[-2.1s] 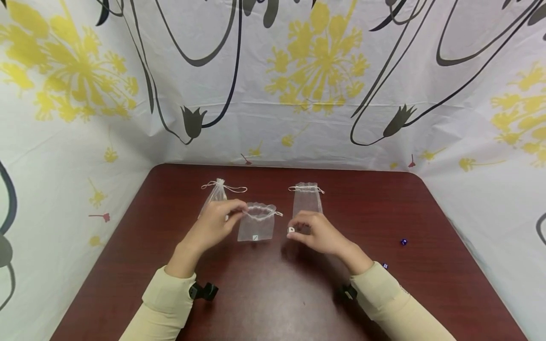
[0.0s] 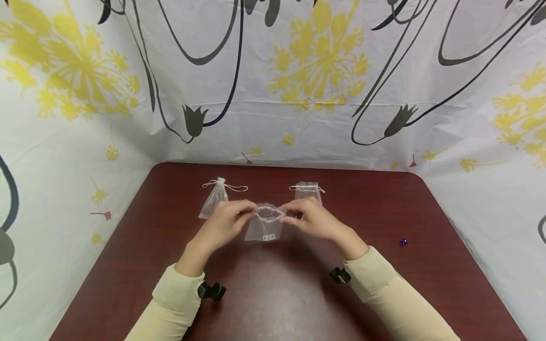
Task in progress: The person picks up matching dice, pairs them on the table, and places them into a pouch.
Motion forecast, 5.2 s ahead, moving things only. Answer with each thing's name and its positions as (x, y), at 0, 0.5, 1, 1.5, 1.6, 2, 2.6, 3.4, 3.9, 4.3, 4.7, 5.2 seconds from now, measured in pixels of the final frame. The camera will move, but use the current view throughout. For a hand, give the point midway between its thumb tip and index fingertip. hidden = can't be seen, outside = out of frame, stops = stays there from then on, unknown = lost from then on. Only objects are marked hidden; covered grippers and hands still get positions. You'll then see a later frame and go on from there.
sheer white drawstring pouch: (264, 223) (266, 219) (268, 217) (264, 217) (266, 216) (263, 211) (264, 208) (259, 205) (256, 198) stops
white die: (272, 237) (272, 233) (273, 232) (269, 233) (272, 232) (268, 223) (269, 223) (266, 224) (262, 212) stops
left hand: (261, 213) (259, 205) (251, 202) (244, 204) (243, 204) (236, 199) (231, 192) (237, 187) (239, 176) (252, 186) (268, 198) (289, 209)
right hand: (283, 218) (290, 211) (297, 206) (298, 206) (298, 206) (305, 205) (309, 202) (295, 188) (291, 178) (301, 183) (318, 191) (338, 197)

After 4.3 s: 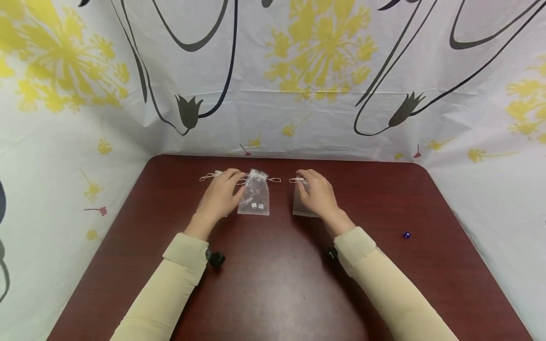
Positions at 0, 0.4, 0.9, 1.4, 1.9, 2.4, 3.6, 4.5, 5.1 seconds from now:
blue die: (406, 235) (406, 235) (406, 235) (406, 235) hidden hidden (409, 237) (393, 223) (371, 222)
left hand: (251, 180) (267, 193) (289, 204) (305, 218) (310, 224) (310, 226) unknown
right hand: (302, 177) (319, 185) (340, 191) (363, 193) (392, 198) (408, 216) (409, 238) (394, 224) (373, 224)

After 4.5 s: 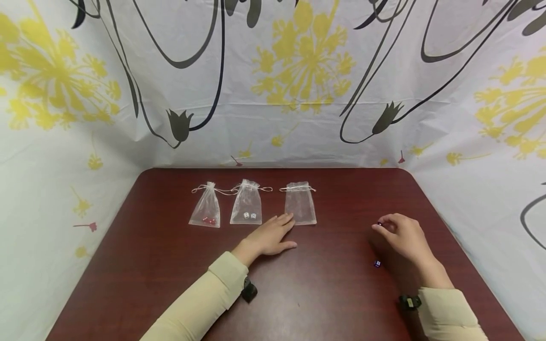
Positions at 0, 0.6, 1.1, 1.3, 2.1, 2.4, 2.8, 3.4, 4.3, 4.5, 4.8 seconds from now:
blue die: (380, 224) (359, 224) (337, 230) (330, 232) (302, 244) (294, 249) (286, 257) (283, 262) stops
right hand: (381, 226) (361, 227) (340, 234) (334, 235) (304, 247) (296, 252) (285, 258) (287, 266) (297, 247) (304, 245) (311, 245)

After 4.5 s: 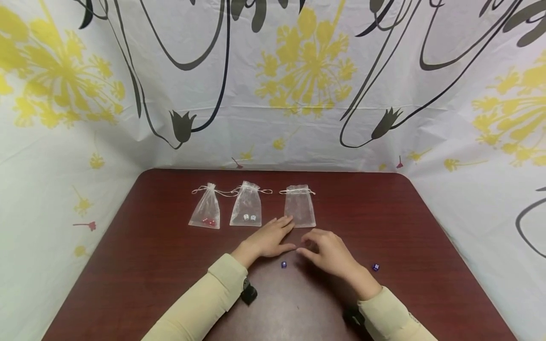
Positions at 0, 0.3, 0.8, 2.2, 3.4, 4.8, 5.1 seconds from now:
blue die: (375, 267) (375, 267) (375, 267) (375, 267) hidden (356, 250) (345, 248)
right hand: (303, 247) (311, 247) (330, 246) (371, 247) (374, 261) (355, 252) (346, 251)

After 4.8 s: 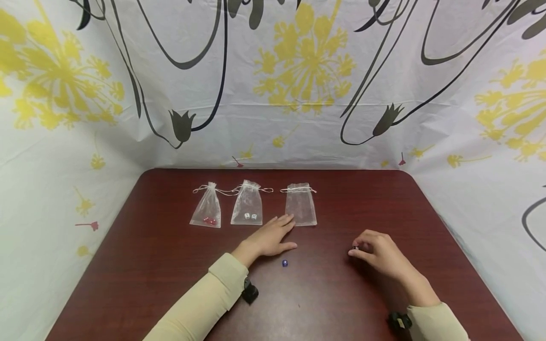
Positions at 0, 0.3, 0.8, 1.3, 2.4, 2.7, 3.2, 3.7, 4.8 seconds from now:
sheer white drawstring pouch: (300, 205) (300, 205) (300, 205) (300, 205) (300, 205) (300, 205) (297, 204) (296, 201) (285, 208)
blue die: (357, 248) (346, 246) (321, 255) (306, 265) (300, 267) stops
right hand: (356, 251) (347, 250) (322, 259) (306, 270) (298, 271) (299, 265) (305, 255) (308, 241) (313, 199)

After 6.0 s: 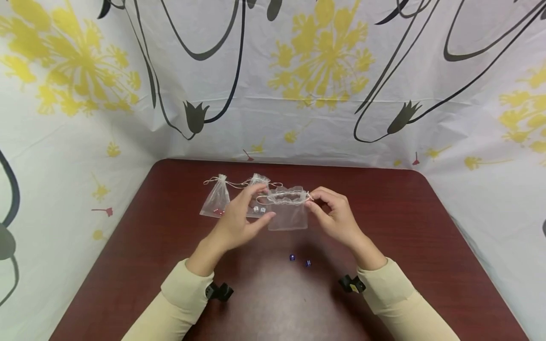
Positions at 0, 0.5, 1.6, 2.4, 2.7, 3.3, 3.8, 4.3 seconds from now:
sheer white drawstring pouch: (288, 208) (290, 219) (269, 214) (267, 218) (268, 220) (274, 224) stops
blue die: (292, 257) (292, 257) (292, 257) (291, 256) (290, 250) (286, 206) (268, 239) (270, 238)
left hand: (276, 201) (277, 211) (264, 205) (264, 209) (264, 211) (271, 214) stops
right hand: (311, 205) (305, 210) (294, 237) (296, 261) (296, 251) (290, 211) (290, 208) (311, 220)

